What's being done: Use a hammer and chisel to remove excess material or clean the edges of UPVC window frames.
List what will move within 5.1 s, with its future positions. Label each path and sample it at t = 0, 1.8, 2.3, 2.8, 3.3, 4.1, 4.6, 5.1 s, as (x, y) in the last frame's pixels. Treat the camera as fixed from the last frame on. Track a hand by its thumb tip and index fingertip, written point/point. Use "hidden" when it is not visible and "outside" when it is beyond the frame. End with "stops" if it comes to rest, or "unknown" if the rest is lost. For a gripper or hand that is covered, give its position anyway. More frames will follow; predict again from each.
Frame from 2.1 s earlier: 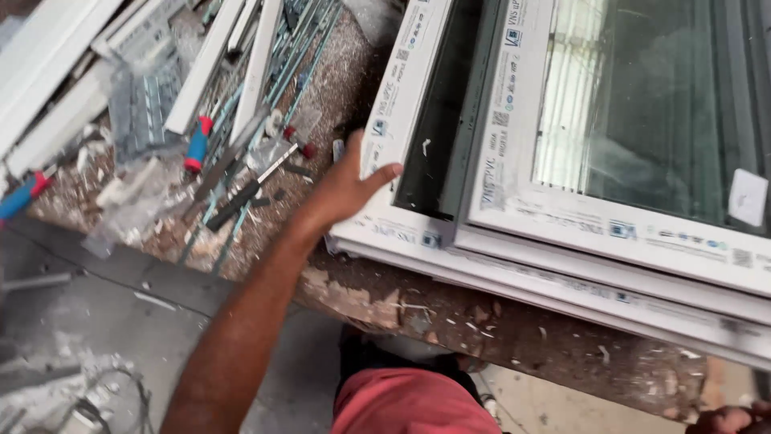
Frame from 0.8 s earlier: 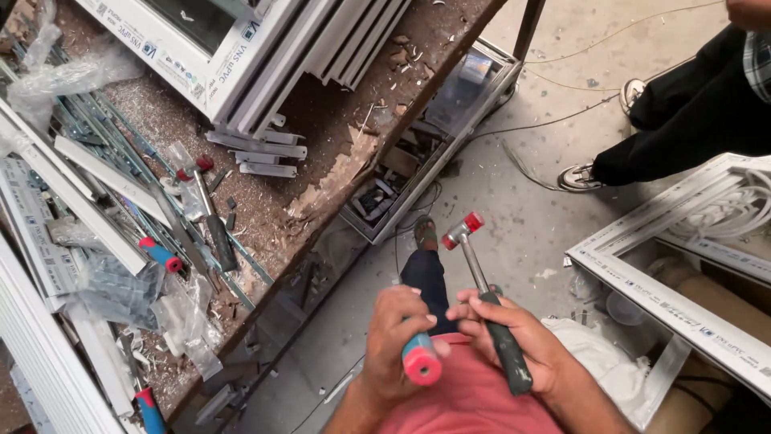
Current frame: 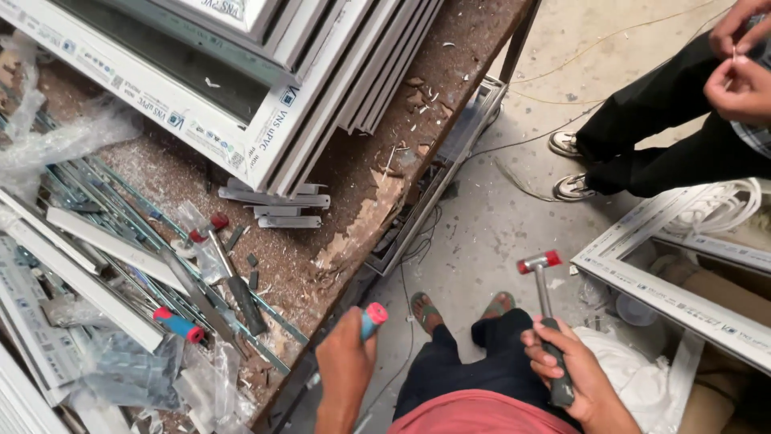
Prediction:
red-tipped mallet with black grip: (547, 316) (433, 146) (433, 142) (428, 162) (451, 152) (445, 176) (441, 193) (455, 208)
chisel with blue and pink handle: (352, 338) hidden (353, 285) (380, 257) (410, 225) (378, 206) (373, 192) (374, 185)
right hand: (542, 327)/(538, 321) (431, 170)/(432, 166) (431, 167)/(432, 160) (430, 182)/(432, 172) (449, 178)/(445, 167) unknown

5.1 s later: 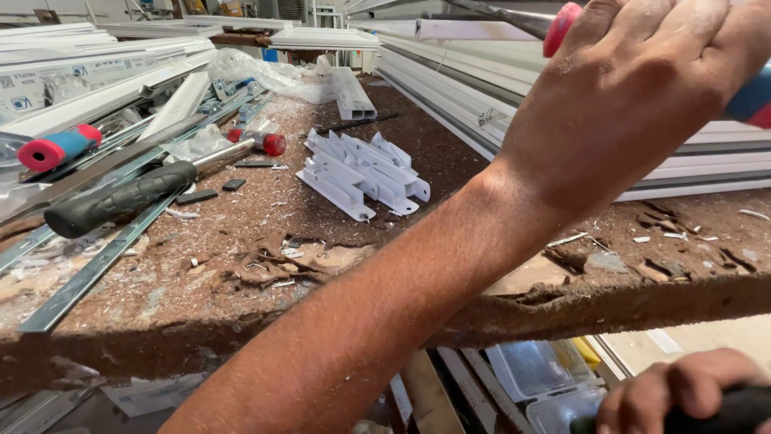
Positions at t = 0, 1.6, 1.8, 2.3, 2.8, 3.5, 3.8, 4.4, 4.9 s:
red-tipped mallet with black grip: (741, 410) hidden (761, 343) (739, 274) (762, 305) (680, 226) (724, 224) (684, 260) outside
chisel with blue and pink handle: (590, 42) (594, 40) (598, 38) (593, 35) (583, 28) (564, 16) (566, 23) (515, 20) (557, 48)
left hand: (712, 43)/outside (714, 40)/outside (699, 40)/outside (695, 35)/outside (672, 22)/outside (685, 9)/outside (706, 14)/outside outside (668, 59)/(711, 20)

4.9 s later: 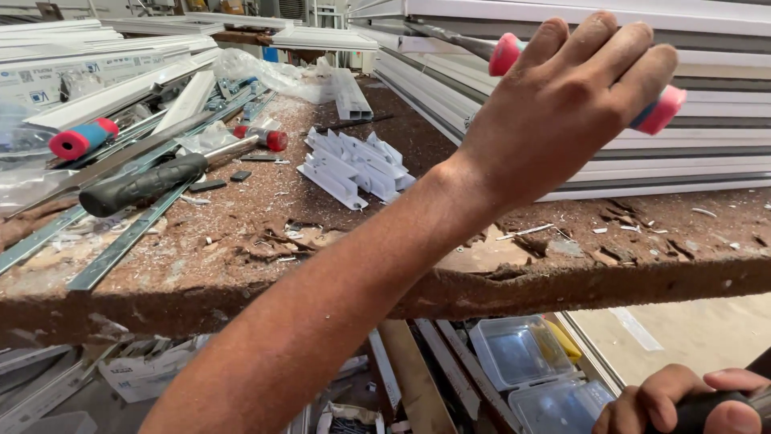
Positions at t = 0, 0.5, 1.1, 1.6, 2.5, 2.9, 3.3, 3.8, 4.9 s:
red-tipped mallet with black grip: (749, 404) (666, 387) (629, 373) (618, 295) (636, 273) (695, 370) (630, 266) (712, 374) (648, 297)
chisel with blue and pink handle: (530, 66) (520, 104) (510, 91) (531, 63) (533, 50) (530, 56) (522, 41) (521, 73) (505, 67)
left hand: (623, 80)/(655, 50) (600, 160)/(633, 142) (611, 129)/(646, 109) (654, 78)/(703, 42) (636, 50)/(681, 19) (649, 64)/(670, 40) (628, 43)/(657, 15) (646, 99)/(655, 72) (640, 80)/(639, 50)
right hand: (723, 384)/(661, 418) (617, 402)/(613, 363) (583, 375)/(585, 345) (570, 318)/(567, 311) (581, 304)/(582, 303) (626, 341)/(610, 336) (592, 311)/(598, 305) (692, 347)/(625, 371) (611, 333)/(602, 320)

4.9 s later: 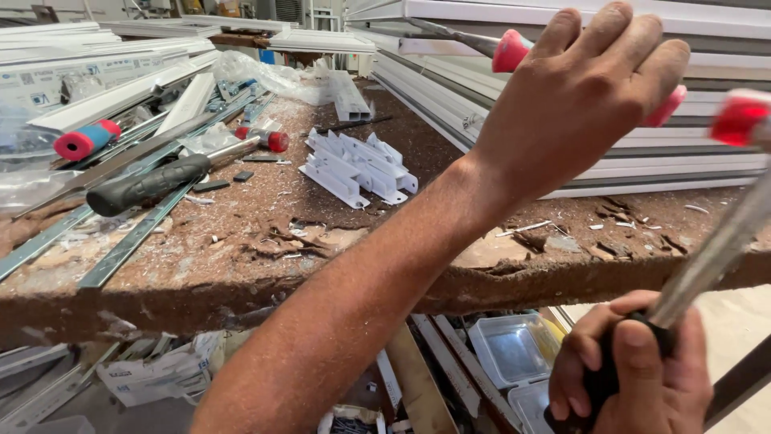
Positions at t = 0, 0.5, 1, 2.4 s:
red-tipped mallet with black grip: (681, 289) (726, 340) (762, 358) (675, 225)
chisel with blue and pink handle: (534, 60) (557, 58) (567, 65) (529, 45)
left hand: (673, 74)/(674, 43) (691, 76)/(672, 58) (656, 80)/(722, 64) (593, 57)/(616, 52)
right hand: (644, 325)/(631, 313) (695, 342)/(673, 324) (744, 370)/(728, 337) (702, 238)/(682, 180)

